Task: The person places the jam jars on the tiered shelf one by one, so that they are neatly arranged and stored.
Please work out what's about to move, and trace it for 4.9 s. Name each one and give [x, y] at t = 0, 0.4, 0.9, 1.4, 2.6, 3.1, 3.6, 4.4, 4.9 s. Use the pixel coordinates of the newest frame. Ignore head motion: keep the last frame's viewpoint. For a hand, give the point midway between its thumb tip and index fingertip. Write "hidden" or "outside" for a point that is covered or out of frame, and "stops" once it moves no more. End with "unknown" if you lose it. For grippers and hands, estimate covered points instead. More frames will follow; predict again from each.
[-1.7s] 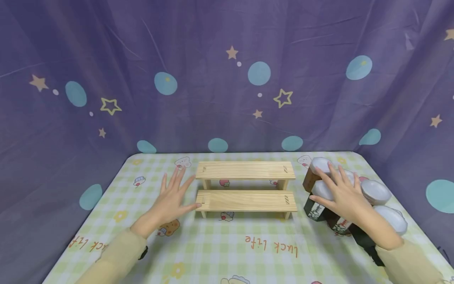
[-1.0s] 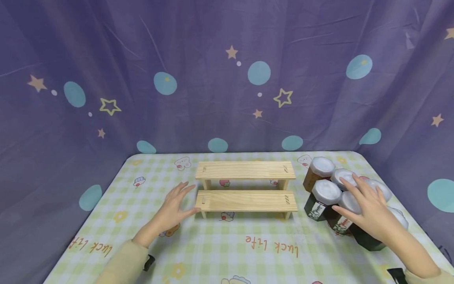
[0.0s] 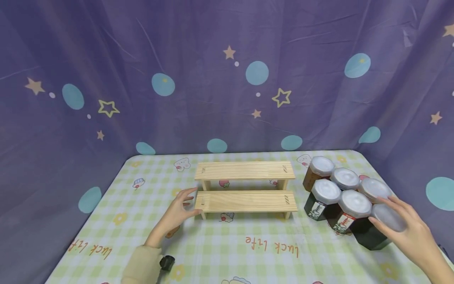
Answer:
dark green jam jar with white lid: [377, 227] [377, 227] [377, 227] [377, 227] [376, 227] [383, 228] [390, 226] [404, 208] [389, 192]
right hand: [370, 208] [380, 214] [379, 214] [376, 217] [376, 218] [384, 219] [393, 217] [404, 194] [389, 179]

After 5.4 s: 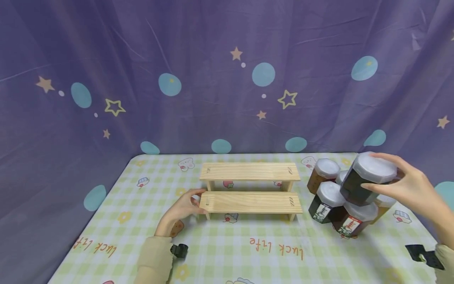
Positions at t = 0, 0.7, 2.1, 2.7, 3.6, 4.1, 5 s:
dark green jam jar with white lid: [367, 179] [319, 169] [251, 156] [234, 154] [222, 156] stops
right hand: [362, 170] [313, 161] [242, 146] [225, 145] [213, 147] [211, 148] [228, 153]

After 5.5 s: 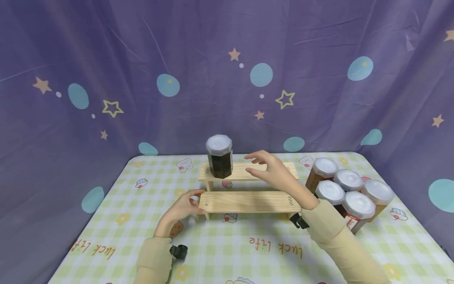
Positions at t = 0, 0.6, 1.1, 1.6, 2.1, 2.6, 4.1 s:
right hand: [240, 164] [267, 176] [298, 184] [320, 192] [339, 197] [350, 201] [351, 207]

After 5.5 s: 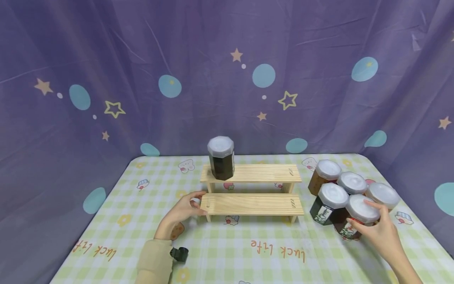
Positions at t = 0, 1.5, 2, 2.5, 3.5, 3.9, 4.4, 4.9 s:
red jam jar with red label: [356, 217] [367, 215] [375, 209] [379, 201] [340, 181] [321, 175] [300, 169] [281, 165]
right hand: [353, 210] [365, 208] [375, 204] [380, 194] [337, 172] [318, 166] [296, 161] [275, 157]

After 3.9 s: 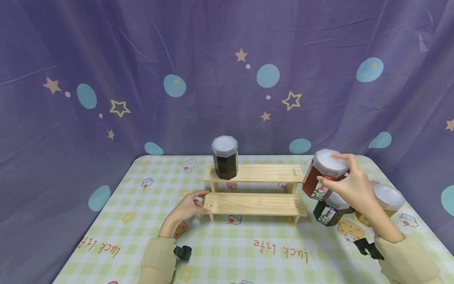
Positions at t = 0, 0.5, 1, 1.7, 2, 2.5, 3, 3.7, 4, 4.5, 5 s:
red jam jar with red label: [325, 175] [304, 169] [285, 165] [268, 159] [263, 157] [257, 156] stops
right hand: [321, 167] [300, 161] [279, 157] [261, 151] [256, 149] [250, 148] [247, 148] [247, 148] [249, 147] [263, 149] [279, 157]

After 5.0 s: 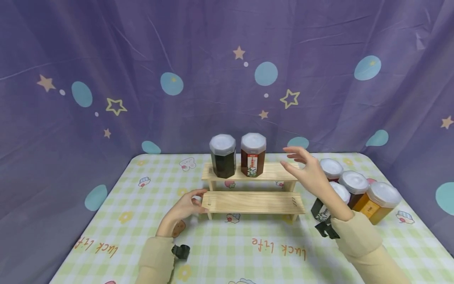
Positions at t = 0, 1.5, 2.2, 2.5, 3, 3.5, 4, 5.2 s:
right hand: [278, 156] [318, 191] [330, 196] [332, 198] [330, 198] stops

